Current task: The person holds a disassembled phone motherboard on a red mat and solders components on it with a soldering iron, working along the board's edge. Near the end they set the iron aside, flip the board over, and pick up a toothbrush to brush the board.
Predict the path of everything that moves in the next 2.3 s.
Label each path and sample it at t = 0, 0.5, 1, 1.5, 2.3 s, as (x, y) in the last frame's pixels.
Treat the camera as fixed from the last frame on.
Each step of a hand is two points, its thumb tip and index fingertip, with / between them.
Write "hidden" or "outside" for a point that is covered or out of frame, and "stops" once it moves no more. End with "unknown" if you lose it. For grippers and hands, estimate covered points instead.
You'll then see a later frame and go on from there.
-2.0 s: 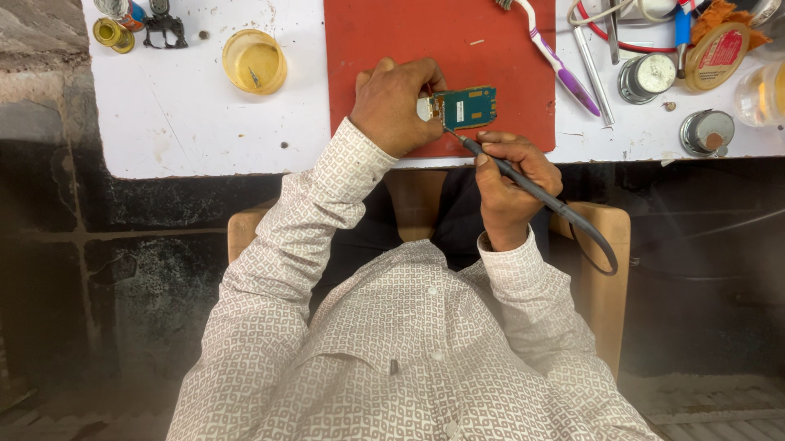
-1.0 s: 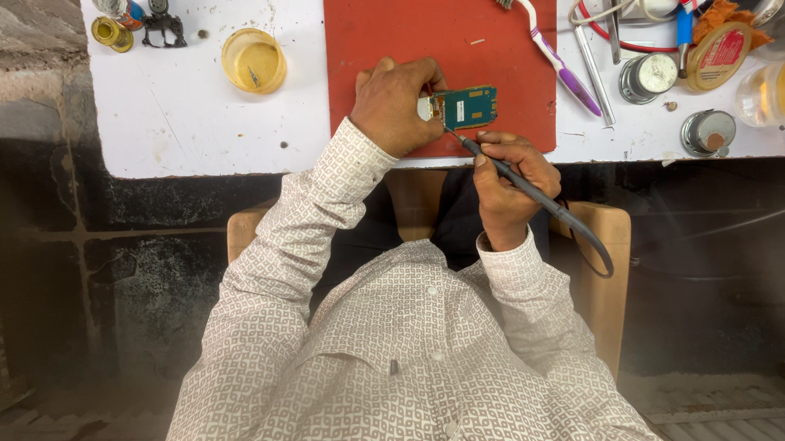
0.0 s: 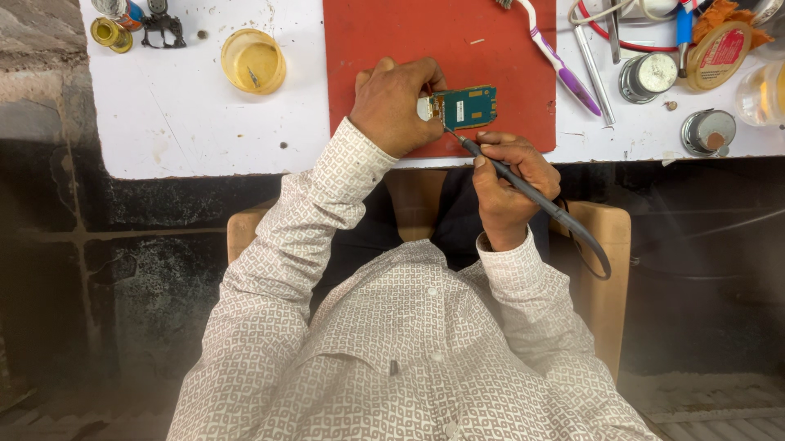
green phone motherboard with attached white display: (455, 108) (456, 110) (450, 106) (442, 107) (425, 102)
dark grey soldering iron: (520, 185) (525, 184) (544, 188) (580, 197) hidden
left hand: (439, 128)/(436, 98) (440, 125)/(436, 99) (435, 120)/(434, 88) (424, 135)/(424, 86) (405, 128)/(401, 83)
right hand: (483, 154)/(488, 148) (487, 152)/(493, 149) (508, 158)/(516, 153) (555, 168)/(566, 162) outside

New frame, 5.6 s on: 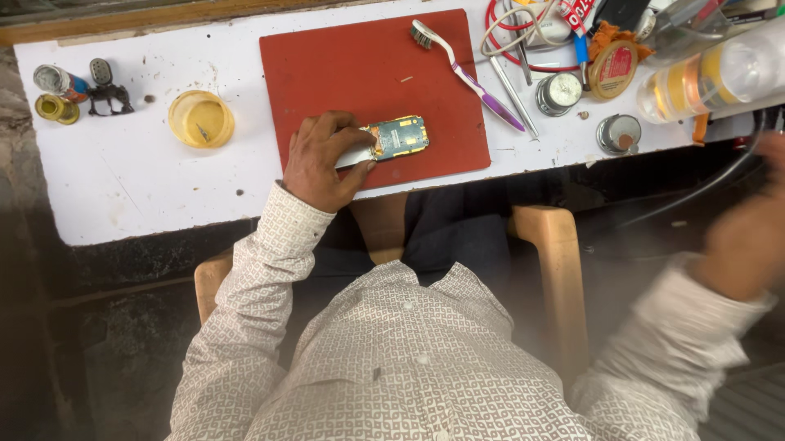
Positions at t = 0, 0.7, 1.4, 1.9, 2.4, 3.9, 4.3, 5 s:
green phone motherboard with attached white display: (384, 141) (386, 137) (382, 138) (381, 139) (391, 135) stops
purple and white toothbrush: (467, 80) (510, 37) hidden hidden (748, 170) (411, 152) (411, 154) (424, 184)
left hand: (368, 167)/(367, 141) (372, 164)/(367, 132) (367, 163)/(363, 132) (368, 164)/(364, 132) (376, 162)/(374, 136) (384, 157)/(386, 142) stops
right hand: (725, 173)/(739, 153) outside unknown

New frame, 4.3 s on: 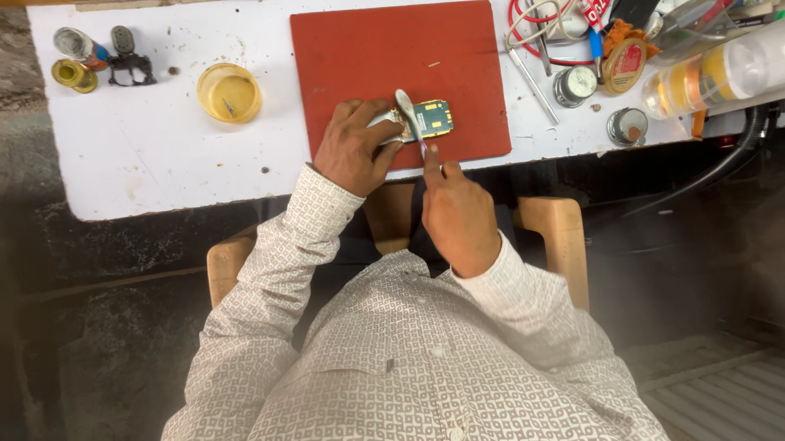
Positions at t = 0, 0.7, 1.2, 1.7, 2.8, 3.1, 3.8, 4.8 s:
purple and white toothbrush: (422, 143) (432, 175) (444, 148) (418, 167) (423, 146) (427, 169) (428, 177) (472, 99)
left hand: (395, 145)/(398, 128) (396, 147)/(398, 128) (398, 147)/(390, 116) (399, 146)/(387, 116) (400, 146)/(389, 119) (399, 146)/(388, 120) (398, 146)/(388, 119) (364, 157)/(355, 113)
right hand: (433, 200)/(436, 160) (442, 219)/(443, 180) (451, 203)/(450, 161) (443, 205)/(443, 163) (435, 198)/(436, 161) (437, 210)/(436, 172) (436, 215)/(435, 174) (468, 144)/(476, 112)

